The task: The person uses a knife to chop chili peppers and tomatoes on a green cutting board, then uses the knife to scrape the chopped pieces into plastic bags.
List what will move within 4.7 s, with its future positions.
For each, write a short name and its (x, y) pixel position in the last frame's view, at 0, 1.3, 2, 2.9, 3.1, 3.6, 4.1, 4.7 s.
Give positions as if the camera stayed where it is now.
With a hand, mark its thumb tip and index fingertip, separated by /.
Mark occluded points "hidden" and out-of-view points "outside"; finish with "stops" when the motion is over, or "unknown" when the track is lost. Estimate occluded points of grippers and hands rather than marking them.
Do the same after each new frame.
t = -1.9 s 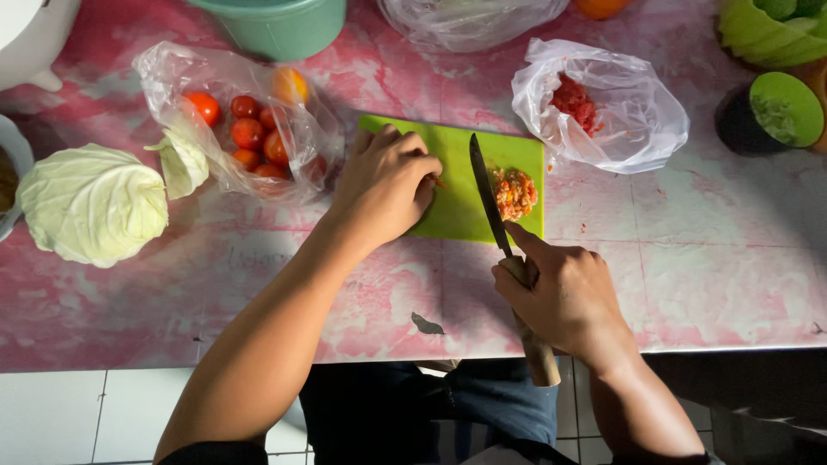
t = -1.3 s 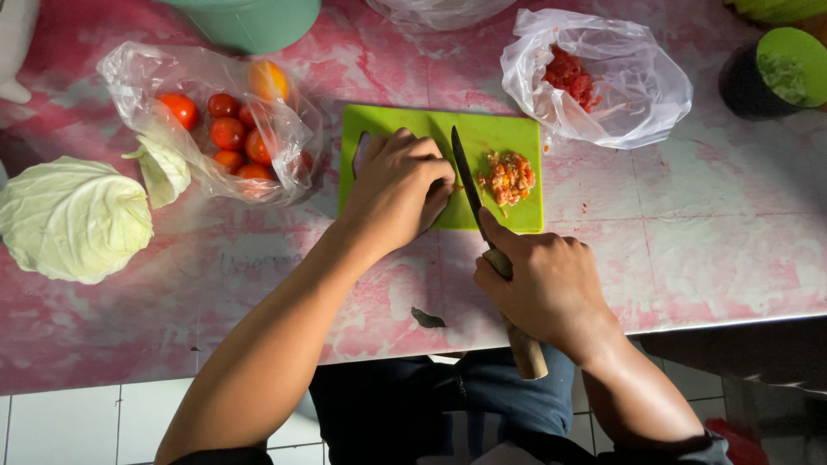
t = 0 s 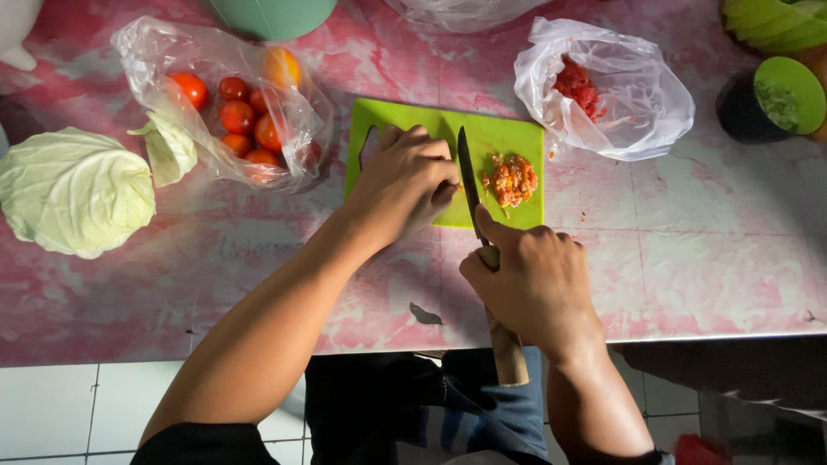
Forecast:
knife with wooden handle: (485, 243) (478, 239) (471, 235) (469, 242) (466, 244) (464, 246) (481, 249) (483, 250)
small red-orange chili pepper: (456, 186) (461, 186) hidden (449, 178) (450, 179) (448, 185) (440, 178) (457, 193)
left hand: (449, 191)/(451, 189) (457, 194)/(457, 187) (453, 199)/(458, 190) (441, 187)/(446, 182) (445, 187)/(450, 182) (453, 192)/(454, 184) (433, 177)/(430, 173) (451, 195)/(454, 193)
right hand: (476, 259)/(478, 214) (466, 261)/(474, 207) (459, 247)/(467, 197) (453, 257)/(474, 206) (453, 261)/(474, 210) (451, 261)/(468, 211) (468, 266)/(482, 214) (470, 265)/(481, 215)

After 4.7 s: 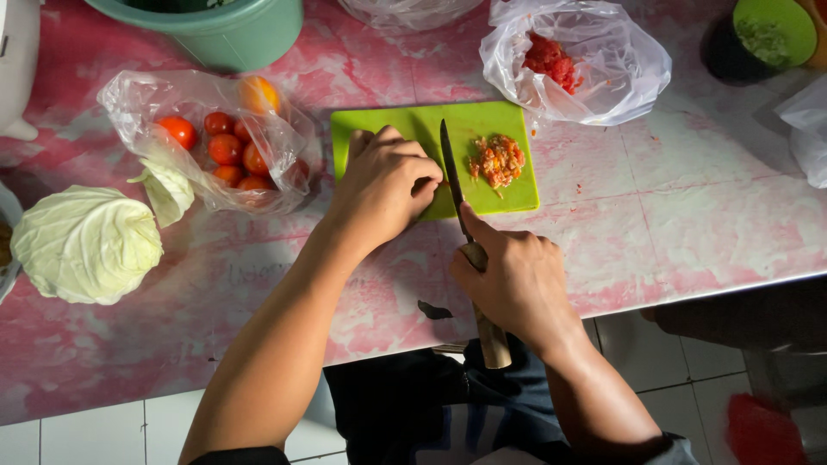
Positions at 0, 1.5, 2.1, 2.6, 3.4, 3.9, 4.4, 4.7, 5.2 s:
knife with wooden handle: (469, 238) (469, 236) (470, 229) (459, 229) (463, 238) (467, 234) (452, 236) (469, 236) (499, 237)
left hand: (431, 188)/(433, 186) (422, 191)/(431, 188) (427, 189)/(434, 184) (427, 192)/(431, 188) (431, 197)/(424, 190) (431, 199)/(424, 192) (426, 196)/(423, 192) (437, 181)/(422, 181) (387, 183)/(388, 174)
right hand: (458, 254)/(461, 203) (458, 252)/(457, 203) (464, 245)/(458, 197) (445, 245)/(447, 192) (454, 255)/(447, 206) (459, 251)/(454, 205) (441, 248)/(440, 201) (456, 253)/(459, 200) (492, 256)/(492, 205)

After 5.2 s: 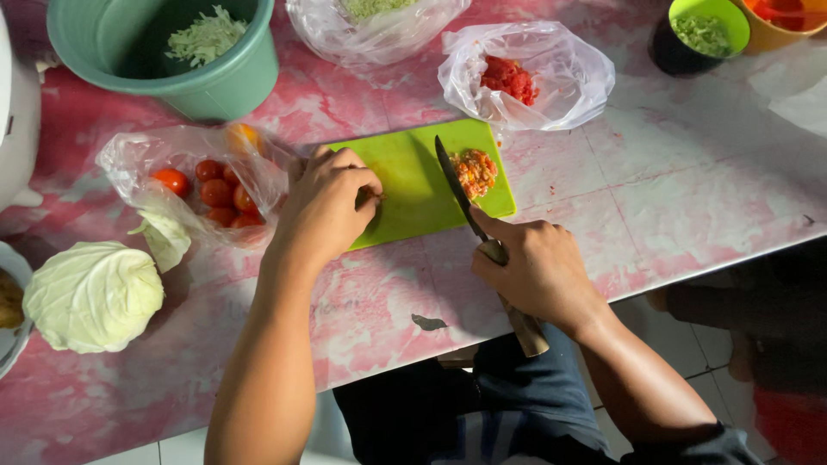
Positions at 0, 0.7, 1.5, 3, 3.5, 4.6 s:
knife with wooden handle: (485, 239) (461, 238) (453, 242) (448, 244) (441, 240) (465, 240)
left hand: (373, 204)/(373, 197) (410, 207)/(419, 197) (409, 210)/(412, 205) stops
right hand: (481, 257)/(474, 209) (457, 254)/(443, 208) (449, 253)/(436, 207) (446, 267)/(441, 216) (434, 261)/(432, 208) (464, 261)/(448, 216)

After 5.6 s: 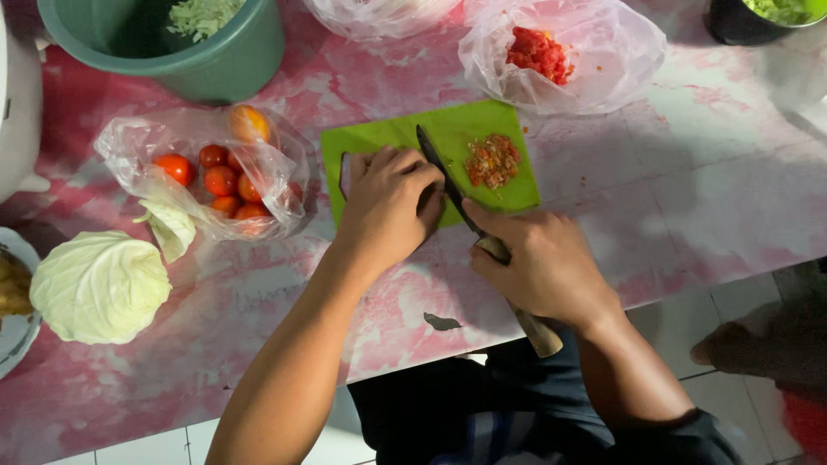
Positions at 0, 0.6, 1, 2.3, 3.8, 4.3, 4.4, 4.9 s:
knife with wooden handle: (482, 236) (485, 239) (475, 230) (475, 226) (464, 245) (520, 223) (530, 216) (496, 237)
small red-orange chili pepper: hidden hidden hidden hidden (402, 163) (400, 164) (404, 170) (417, 180)
left hand: (441, 194)/(439, 185) (446, 193)/(443, 187) (441, 187)/(440, 190) (432, 187)/(437, 185) (384, 171)/(395, 159) (399, 172)/(400, 162) (404, 181)/(402, 173) (419, 189)/(412, 182)
right hand: (478, 255)/(466, 205) (479, 259)/(467, 207) (468, 245)/(459, 198) (472, 246)/(461, 195) (464, 266)/(455, 213) (520, 244)/(507, 196) (528, 233)/(515, 185) (495, 255)/(480, 207)

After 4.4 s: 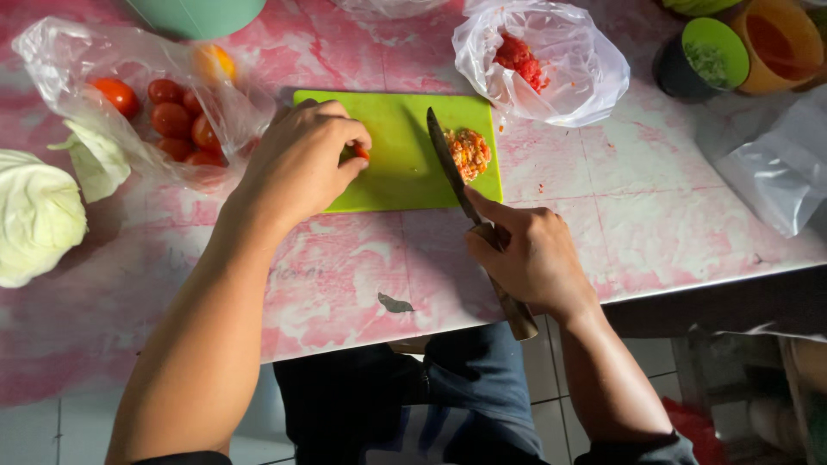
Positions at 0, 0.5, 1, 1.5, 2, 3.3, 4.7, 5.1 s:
knife with wooden handle: (477, 222) (442, 236) (483, 222) (446, 215) (427, 210) (430, 216) (453, 227) (459, 223)
small red-orange chili pepper: (360, 152) (372, 165) (390, 165) (403, 167) (404, 168) stops
left hand: (359, 165)/(358, 155) (373, 176)/(367, 166) (393, 174)/(383, 163) (388, 171)/(390, 166) (391, 167)/(395, 170) (391, 178)/(399, 175) (400, 177)/(399, 170) (398, 172)/(397, 169)
right hand: (473, 239)/(468, 190) (438, 254)/(431, 204) (478, 239)/(476, 189) (439, 232)/(432, 182) (419, 232)/(413, 173) (421, 236)/(422, 179) (448, 247)/(442, 191) (456, 244)/(456, 201)

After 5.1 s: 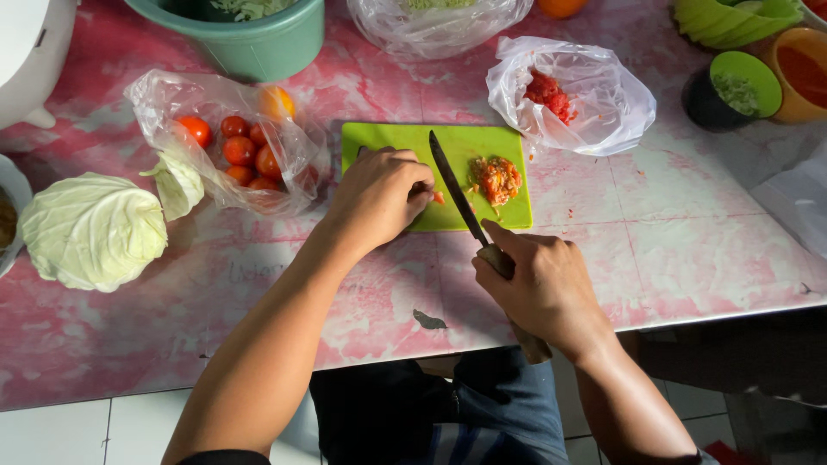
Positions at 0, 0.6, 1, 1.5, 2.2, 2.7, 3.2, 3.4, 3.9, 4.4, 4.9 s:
knife with wooden handle: (485, 243) (468, 225) (465, 229) (465, 230) (466, 232) (449, 226) (460, 219) (448, 230) (498, 221) (494, 216) (536, 244)
left hand: (427, 198)/(426, 194) (421, 196)/(425, 194) (419, 200)/(426, 197) (421, 196)/(426, 196) (415, 194)/(430, 192) (423, 195)/(423, 199) (415, 196)/(413, 199) (409, 192)/(404, 192) (430, 187)/(447, 160) (459, 230)/(488, 202) (459, 219)/(472, 187)
right hand: (482, 262)/(481, 223) (462, 245)/(448, 199) (460, 247)/(454, 201) (466, 245)/(458, 205) (467, 243)/(462, 204) (445, 237)/(441, 189) (454, 235)/(453, 188) (443, 249)/(442, 196) (488, 241)/(494, 200) (511, 247)/(512, 222) (548, 260)/(555, 246)

